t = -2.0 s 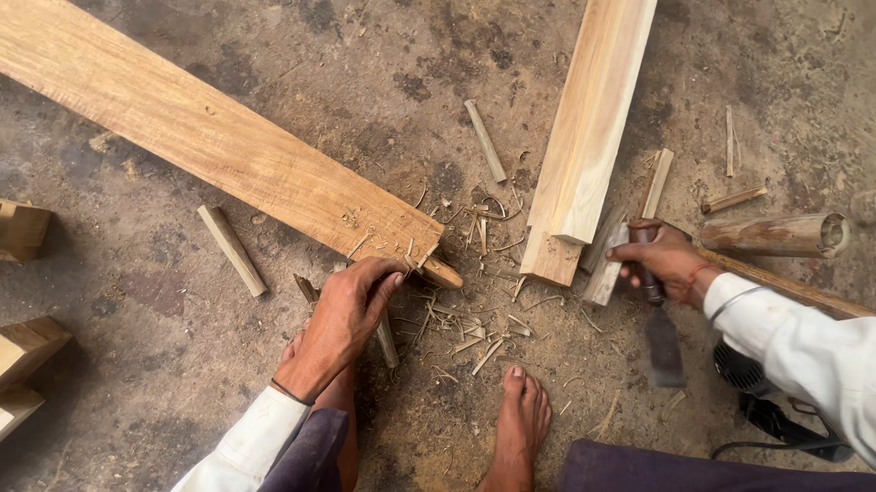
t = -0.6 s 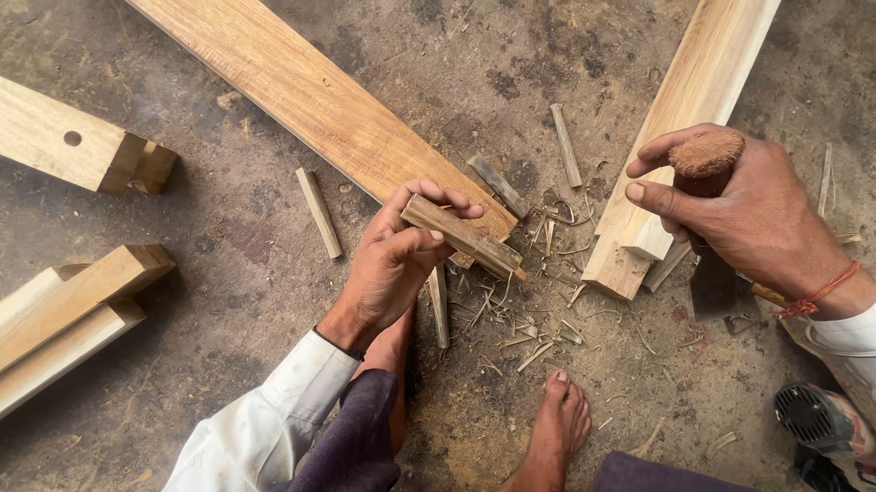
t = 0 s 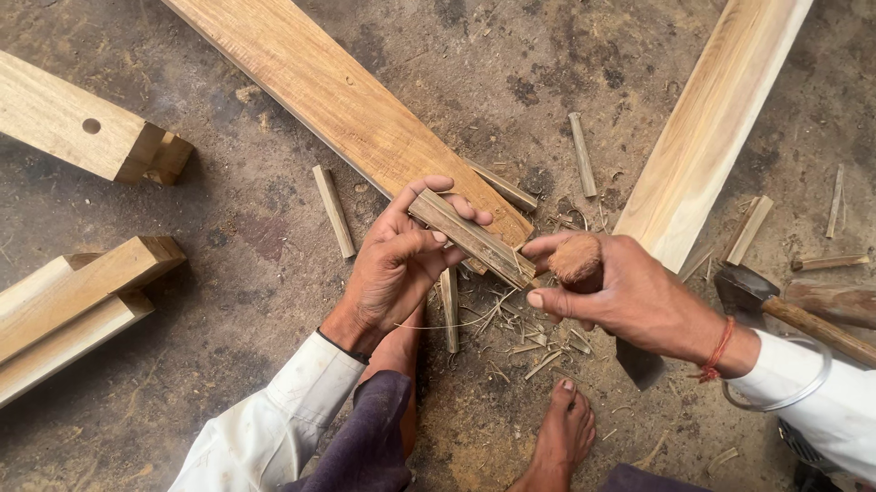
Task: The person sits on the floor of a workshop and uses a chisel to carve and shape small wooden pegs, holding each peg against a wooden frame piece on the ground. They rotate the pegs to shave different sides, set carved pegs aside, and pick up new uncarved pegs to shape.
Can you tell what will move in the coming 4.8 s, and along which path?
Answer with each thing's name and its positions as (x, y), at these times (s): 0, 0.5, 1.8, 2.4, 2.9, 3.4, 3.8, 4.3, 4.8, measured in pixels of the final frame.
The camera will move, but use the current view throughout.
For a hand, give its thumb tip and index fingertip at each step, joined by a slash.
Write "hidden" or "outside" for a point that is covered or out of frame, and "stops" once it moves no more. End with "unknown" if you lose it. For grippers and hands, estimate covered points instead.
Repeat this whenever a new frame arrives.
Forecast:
chisel with wooden handle: (602, 303) (578, 327) (667, 160) (668, 147) (667, 163) (700, 155) (686, 149) (681, 136) (665, 139)
brown wooden peg: (471, 239) (504, 263) (490, 210) (495, 209) (500, 214) (504, 210) (502, 206) (500, 198) (498, 193)
left hand: (442, 238)/(448, 183) (489, 286)/(526, 230) (495, 222)/(493, 187) (502, 225)/(498, 191) (504, 225)/(507, 199) (505, 218)/(505, 198) (500, 214)/(503, 193) (491, 201)/(498, 184) (489, 202)/(492, 172)
right hand: (535, 302)/(531, 260) (520, 298)/(513, 284) (660, 143)/(694, 97) (648, 147)/(696, 76) (628, 114)/(680, 99) (629, 96)/(670, 86) (646, 104)/(677, 97) (635, 80)/(657, 85) (641, 87)/(659, 93)

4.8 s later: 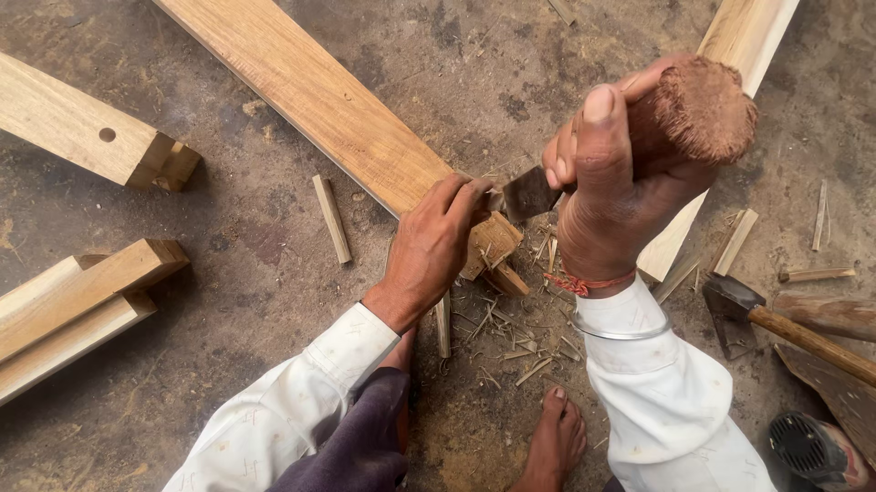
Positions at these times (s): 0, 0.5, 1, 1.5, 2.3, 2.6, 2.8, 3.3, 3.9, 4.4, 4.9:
chisel with wooden handle: (637, 148) (629, 127) (688, 122) (688, 107) (590, 117) (567, 161) (599, 111) (583, 119) (660, 112) (557, 133) (596, 134)
brown wooden peg: (490, 202) (488, 203) (495, 201) (491, 186) (479, 191) (504, 186) (476, 189) (474, 194) (494, 190) (472, 194) (488, 195)
left hand: (481, 211)/(484, 182) (487, 213)/(482, 193) (479, 210)/(485, 193) (475, 199)/(478, 185) (464, 193)/(479, 171) (480, 201)/(483, 181) (464, 195)/(473, 174) (463, 204)/(466, 187) (465, 210)/(474, 192) (455, 207)/(461, 188) (473, 208)/(479, 194)
right hand: (612, 100)/(630, 106) (591, 80)/(612, 90) (605, 91)/(615, 90) (575, 86)/(588, 56) (587, 61)/(592, 81) (620, 72)/(598, 82) (563, 48)/(573, 77) (544, 63)/(557, 99) (555, 78)/(561, 91) (542, 75)/(560, 84) (536, 71)/(552, 85)

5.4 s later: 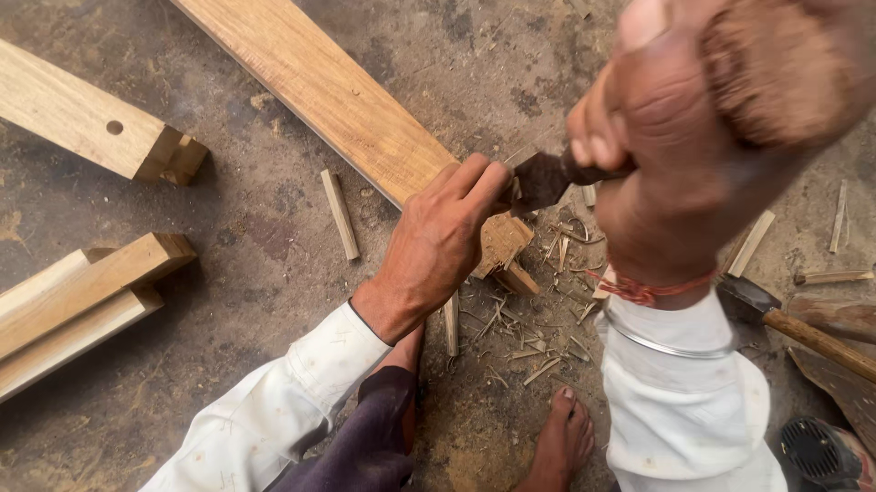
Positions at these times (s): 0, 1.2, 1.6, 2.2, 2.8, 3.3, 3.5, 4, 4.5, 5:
chisel with wooden handle: (657, 137) (554, 168) (549, 171) (524, 159) (520, 167) (523, 161) (535, 166) (526, 180) (528, 164) (521, 165)
brown wooden peg: (505, 193) (470, 191) (452, 199) (482, 187) (480, 185) (481, 182) (490, 184) (488, 193) (461, 195) (461, 191)
left hand: (476, 213)/(487, 196) (460, 198)/(472, 173) (448, 198)/(465, 170) (473, 202)/(474, 185) (461, 202)/(485, 170) (474, 194)/(479, 171) (491, 195)/(485, 174) (467, 209)/(476, 186) (457, 195)/(471, 168) (449, 200)/(467, 171)
right hand: (577, 63)/(585, 74) (576, 103)/(581, 130) (573, 103)/(571, 128) (562, 113)/(529, 121) (575, 134)/(539, 137) (569, 127)/(530, 134) (594, 123)/(549, 133) (577, 139)/(544, 146) (600, 119)/(558, 135) (575, 125)/(535, 137)

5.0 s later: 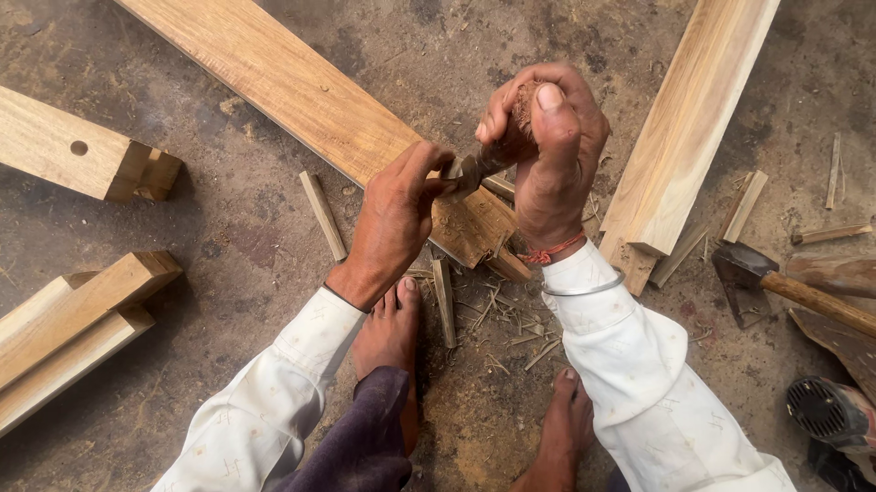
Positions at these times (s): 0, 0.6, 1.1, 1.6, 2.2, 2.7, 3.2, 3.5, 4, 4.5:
chisel with wooden handle: (500, 150) (499, 155) (532, 133) (481, 140) (521, 173) (538, 181) (526, 182) (526, 184) (518, 178) (526, 175)
brown wooden peg: (445, 180) (436, 184) (426, 181) (431, 184) (410, 175) (424, 129) (423, 180) (419, 178) (430, 176) (428, 180)
thin wood sliver: hidden hidden hidden hidden (466, 163) (453, 111) stops
left hand: (433, 191)/(449, 160) (430, 182)/(445, 149) (407, 185)/(418, 148) (416, 191)/(435, 154) (391, 172)/(396, 143) (398, 118)/(398, 89) (407, 162)/(411, 130) (396, 162)/(403, 136) (413, 166)/(410, 128) (428, 156)/(398, 148)
right hand: (549, 104)/(511, 120) (557, 101)/(513, 115) (649, 85)/(573, 98) (527, 70)/(486, 87) (586, 124)/(541, 132) (613, 149)/(562, 152) (596, 147)/(550, 155) (587, 151)/(544, 159) (573, 151)/(542, 139) (626, 160)/(548, 141)

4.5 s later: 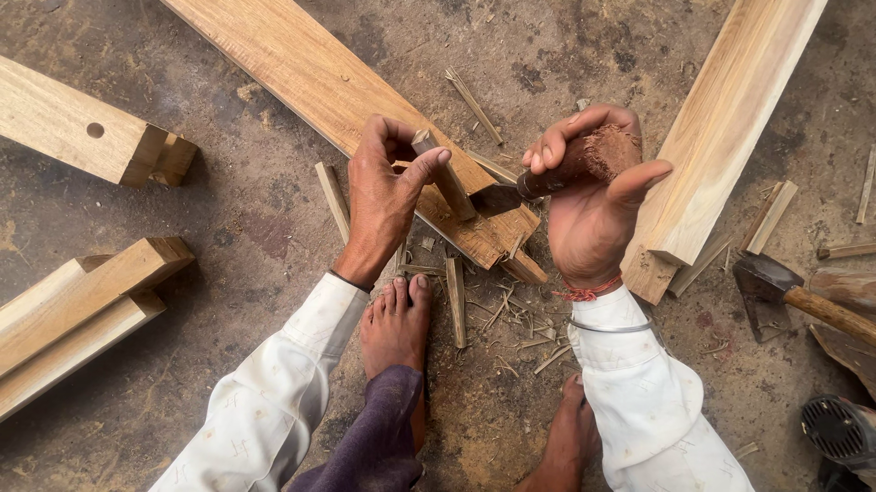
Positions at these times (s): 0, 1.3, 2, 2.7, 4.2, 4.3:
chisel with wooden handle: (550, 178) (554, 186) (598, 165) (608, 163) (567, 158) (659, 157)
left hand: (446, 151)/(416, 142) (439, 156)/(443, 121) (452, 155)/(452, 128) stops
right hand: (660, 168)/(574, 143) (549, 135)/(566, 157) (588, 121)/(593, 146) (609, 122)/(606, 136) (576, 118)/(589, 137) (626, 128)/(631, 150)

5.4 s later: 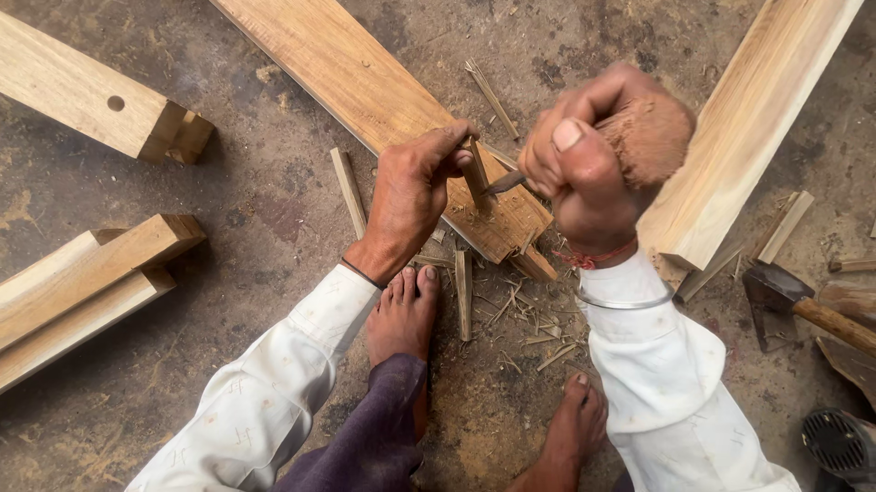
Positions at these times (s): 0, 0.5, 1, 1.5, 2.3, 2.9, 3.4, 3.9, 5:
chisel with wooden handle: (582, 161) (685, 148) (656, 147) (551, 165) (586, 152) (596, 141) (665, 140) (629, 143) (613, 139)
left hand: (451, 156)/(470, 127) (453, 155)/(465, 132) (456, 158)/(473, 131) (461, 146)/(475, 124) (467, 144)/(477, 122) (456, 146)/(466, 122) (458, 150)/(469, 124) (473, 143)/(477, 124) (466, 145)/(466, 125)
right hand: (576, 115)/(587, 131) (639, 125)/(647, 143) (626, 125)/(620, 156) (528, 134)/(537, 153) (572, 128)/(580, 144) (587, 99)/(598, 111) (620, 121)/(627, 144) (600, 109)/(610, 114) (604, 105)/(606, 126)

